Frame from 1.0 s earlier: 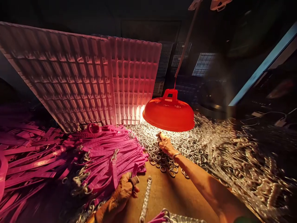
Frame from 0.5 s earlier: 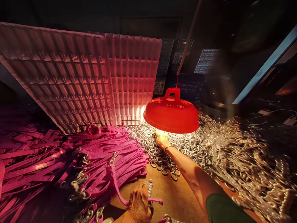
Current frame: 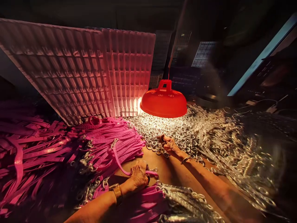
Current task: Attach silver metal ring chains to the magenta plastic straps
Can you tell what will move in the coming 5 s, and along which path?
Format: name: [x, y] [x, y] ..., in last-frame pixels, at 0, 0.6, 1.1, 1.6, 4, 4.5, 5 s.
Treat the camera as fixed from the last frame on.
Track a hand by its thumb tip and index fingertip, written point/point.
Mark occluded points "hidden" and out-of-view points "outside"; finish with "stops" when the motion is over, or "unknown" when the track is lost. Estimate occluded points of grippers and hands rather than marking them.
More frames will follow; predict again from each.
magenta plastic strap with metal link: [124, 172] [122, 171] [121, 172] [122, 175] [119, 170] [111, 207] [113, 211]
silver metal chain: [151, 171] [150, 161] [148, 161] [148, 164] [146, 157] hidden hidden
silver metal ring: [160, 139] [156, 158] [152, 159] hidden hidden hidden hidden
left hand: [145, 176]/[147, 170] [149, 166]/[151, 160] [151, 161]/[148, 162] [153, 161]/[149, 166] [147, 158]/[144, 167] [157, 217]/outside [161, 218]/outside
right hand: [163, 144]/[158, 142] [157, 157]/[154, 153] [152, 160]/[150, 155] unknown

